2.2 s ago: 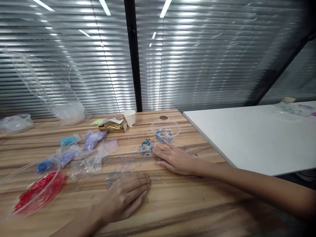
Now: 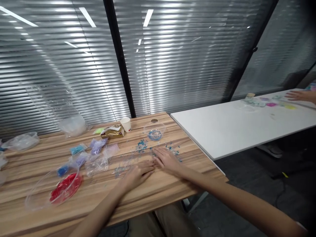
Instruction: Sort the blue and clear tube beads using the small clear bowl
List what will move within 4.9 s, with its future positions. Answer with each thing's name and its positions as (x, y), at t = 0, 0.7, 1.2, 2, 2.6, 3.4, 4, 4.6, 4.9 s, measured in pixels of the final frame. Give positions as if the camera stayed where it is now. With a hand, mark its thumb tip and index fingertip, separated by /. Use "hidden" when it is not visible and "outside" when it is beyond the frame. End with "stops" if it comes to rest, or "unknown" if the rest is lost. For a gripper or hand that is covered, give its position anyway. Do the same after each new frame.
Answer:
small bag of clear beads: (97, 165) (97, 165) (97, 165) (97, 165) (97, 165) (91, 162) (103, 160) stops
small bag of pale pink beads: (112, 150) (112, 150) (112, 150) (112, 150) (112, 150) (112, 150) (116, 146) (115, 142) (117, 141)
left hand: (153, 171)/(158, 168) (149, 165)/(151, 156) (147, 164)/(150, 156) (119, 170)/(117, 159) (133, 166)/(129, 155) (107, 176)/(99, 169) (125, 160)/(121, 152) (130, 145)/(126, 140) (136, 146)/(134, 140)
right hand: (156, 158)/(153, 152) (148, 158)/(147, 149) (150, 164)/(147, 156) (159, 151)/(153, 151) (166, 137)/(161, 138) (164, 141)/(158, 143) (162, 141)/(157, 144) (162, 139)/(157, 143) (163, 138)/(157, 143)

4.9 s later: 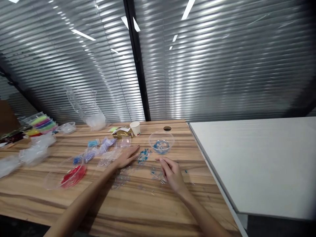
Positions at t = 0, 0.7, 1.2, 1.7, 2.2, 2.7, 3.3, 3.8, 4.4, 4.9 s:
pile of blue and clear tube beads: (144, 164) (148, 166) (146, 171) (141, 169) (140, 174) (143, 175) (144, 176) stops
left hand: (138, 155)/(139, 146) (149, 155)/(153, 147) (140, 166)/(145, 156) (142, 173)/(146, 159) (142, 173)/(146, 159) (145, 179)/(150, 164) (145, 183)/(152, 168) (145, 184)/(152, 168) (145, 182)/(151, 169) (144, 180)/(150, 171)
right hand: (160, 158)/(154, 161) (170, 153)/(164, 155) (164, 163)/(169, 154) (145, 172)/(150, 159) (142, 166)/(145, 154) (145, 164)/(144, 158) (147, 162)/(145, 158) (147, 162)/(144, 160) stops

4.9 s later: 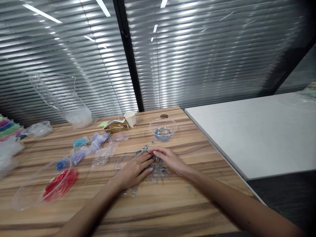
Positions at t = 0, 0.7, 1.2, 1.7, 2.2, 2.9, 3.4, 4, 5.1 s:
right hand: (152, 151)/(148, 152) (152, 152)/(148, 152) (152, 154)/(148, 153) (153, 155)/(148, 153) (153, 155)/(148, 154) (153, 157)/(147, 155) (153, 157)/(147, 156) stops

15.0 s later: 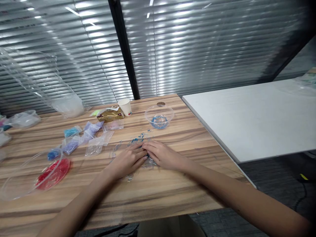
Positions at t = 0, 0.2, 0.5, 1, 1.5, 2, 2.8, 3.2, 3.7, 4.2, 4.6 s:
right hand: (148, 153)/(141, 150) (148, 153)/(141, 150) (148, 153)/(141, 150) (148, 153)/(142, 149) (149, 153)/(144, 151) (151, 149)/(146, 148) (150, 158)/(144, 156) (148, 161)/(144, 161) (146, 163)/(146, 165) stops

